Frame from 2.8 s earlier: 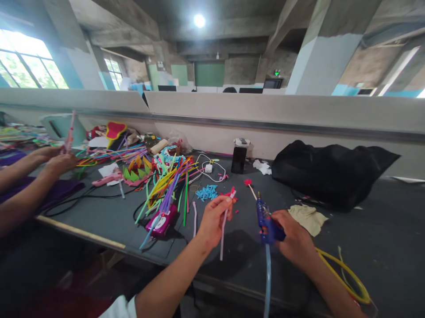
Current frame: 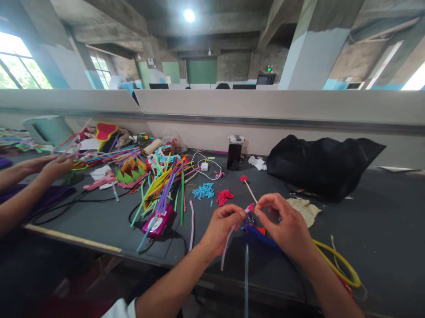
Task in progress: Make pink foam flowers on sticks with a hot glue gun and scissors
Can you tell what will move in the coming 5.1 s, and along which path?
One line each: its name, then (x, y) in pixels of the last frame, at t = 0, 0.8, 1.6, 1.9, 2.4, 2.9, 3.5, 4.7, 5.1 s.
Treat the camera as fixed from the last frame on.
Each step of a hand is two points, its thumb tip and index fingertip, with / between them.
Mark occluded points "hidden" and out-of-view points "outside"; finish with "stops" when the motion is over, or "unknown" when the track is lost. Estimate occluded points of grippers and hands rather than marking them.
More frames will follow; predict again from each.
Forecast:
pink flower stem with red petals: (230, 233) (230, 234) (231, 232) (230, 233) (231, 234) (231, 233) (230, 230) (229, 227) (223, 225)
left hand: (246, 214)/(247, 218) (247, 216)/(247, 219) (245, 212)/(245, 216) (246, 214)/(247, 219) (249, 217)/(248, 221) (247, 215)/(247, 219) (240, 209)/(242, 214) (238, 205)/(242, 210) (232, 200)/(233, 203)
right hand: (259, 210)/(260, 207) (257, 210)/(260, 211) (256, 213)/(255, 208) (259, 210)/(258, 212) (261, 211)/(261, 215) (262, 209)/(261, 206) (289, 203)/(287, 197) unknown

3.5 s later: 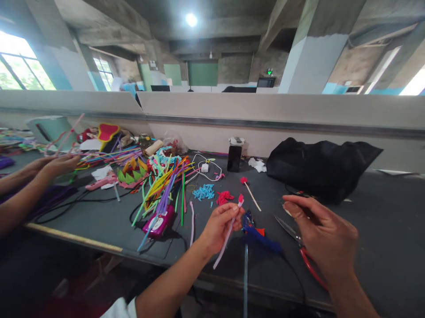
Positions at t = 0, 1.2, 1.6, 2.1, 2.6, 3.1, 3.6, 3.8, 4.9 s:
blue hot glue gun: (253, 233) (253, 233) (253, 233) (259, 226) (284, 219) (276, 218) stops
pink flower stem with red petals: (230, 230) (229, 227) (223, 225) (221, 224) (223, 225) stops
left hand: (240, 209)/(241, 214) (238, 206)/(242, 211) (232, 201)/(233, 204) (230, 200)/(227, 204) (232, 201)/(232, 206) (237, 204)/(235, 210) stops

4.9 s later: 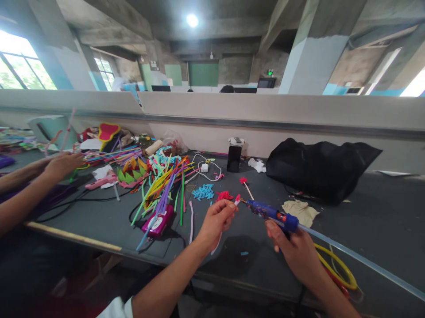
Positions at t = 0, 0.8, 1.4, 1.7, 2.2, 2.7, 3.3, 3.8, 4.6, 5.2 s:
blue hot glue gun: (275, 216) (257, 226) (251, 236) stops
pink flower stem with red petals: (224, 225) (206, 211) (195, 215) (200, 215) (201, 217) (203, 217) (204, 218) (209, 218) (219, 221) (224, 222)
left hand: (237, 205)/(236, 211) (209, 190)/(210, 194) (200, 192)/(201, 196) (204, 193)/(205, 197) (206, 193)/(206, 197) (209, 194)/(209, 199) (211, 194)/(211, 199) (216, 195)/(215, 200) (225, 197)/(226, 203) (230, 199)/(230, 205)
right hand: (268, 224)/(269, 234) (262, 232)/(258, 222) (244, 206)/(242, 208) (220, 196)/(219, 190) (227, 200)/(226, 201) (232, 199)/(234, 198) (224, 205)/(225, 200) (229, 202)/(231, 202) (235, 206)/(234, 207) (233, 218)/(231, 218)

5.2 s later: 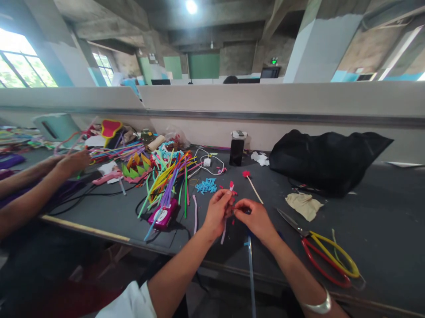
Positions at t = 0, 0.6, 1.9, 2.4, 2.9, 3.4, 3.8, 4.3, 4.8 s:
pink flower stem with red petals: (226, 214) (226, 214) (231, 217) (231, 217) (231, 217) (231, 215) (231, 214) (228, 206) (225, 205)
left hand: (233, 191)/(232, 197) (233, 192)/(230, 200) (242, 199)/(240, 204) (242, 200)/(240, 204) (242, 201)/(241, 205) (241, 197)/(241, 203) (241, 197)/(241, 201) (234, 192)/(237, 195) (230, 189)/(235, 192)
right hand: (235, 210)/(234, 210) (240, 203)/(236, 201) (251, 195)/(248, 197) (252, 195)/(249, 197) (252, 196)/(249, 198) (260, 192)/(255, 190) (259, 197)/(254, 197) (256, 211)/(251, 206) (264, 234)/(258, 221)

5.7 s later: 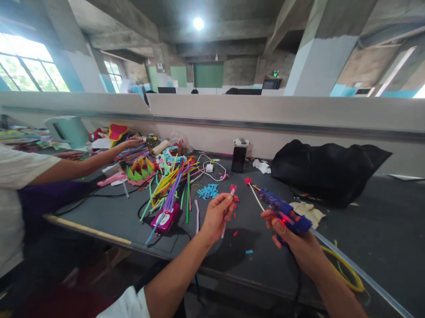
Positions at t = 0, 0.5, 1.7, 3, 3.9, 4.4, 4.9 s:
blue hot glue gun: (286, 213) (269, 217) (270, 217) (264, 223) (266, 232) stops
pink flower stem with red petals: (227, 212) (230, 212) (231, 211) (222, 208) (227, 208) (233, 208) (244, 212)
left hand: (234, 196)/(237, 199) (236, 198)/(239, 202) (238, 200)/(240, 203) (230, 194)/(231, 201) (235, 198)/(234, 204) (241, 202)/(241, 208) (251, 210)/(249, 217)
right hand: (271, 219)/(264, 214) (258, 224)/(256, 229) (258, 224)/(264, 238) (271, 225)/(269, 220) (237, 231)/(234, 234) (258, 210)/(253, 210) (259, 208)/(260, 203)

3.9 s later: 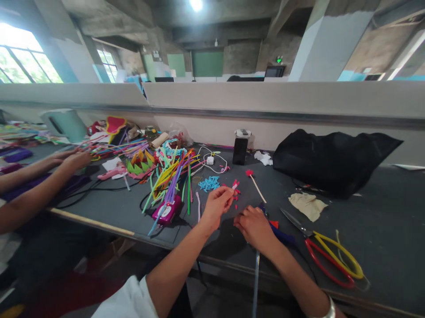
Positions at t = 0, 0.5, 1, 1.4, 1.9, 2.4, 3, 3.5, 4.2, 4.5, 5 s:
pink flower stem with red petals: (228, 200) (234, 199) (245, 203) (246, 204) (246, 204) (245, 203) (245, 202) (246, 204) (246, 204) (246, 203) (236, 196)
left hand: (236, 189)/(235, 196) (242, 193)/(242, 199) (252, 202)/(250, 208) (252, 203)/(251, 208) (253, 204)/(251, 209) (252, 202)/(250, 208) (251, 201)/(249, 206) (253, 204)/(252, 207) (253, 204)/(251, 209) (252, 202)/(250, 208) (241, 192)/(243, 195)
right hand: (237, 222)/(235, 224) (259, 201)/(254, 201) (260, 200)/(261, 194) (261, 200)/(263, 196) (260, 201)/(263, 200) (259, 200)/(264, 194) (259, 201)/(257, 200) (261, 201)/(259, 203) (261, 201)/(258, 203) (261, 200)/(259, 202) (303, 207)/(296, 214)

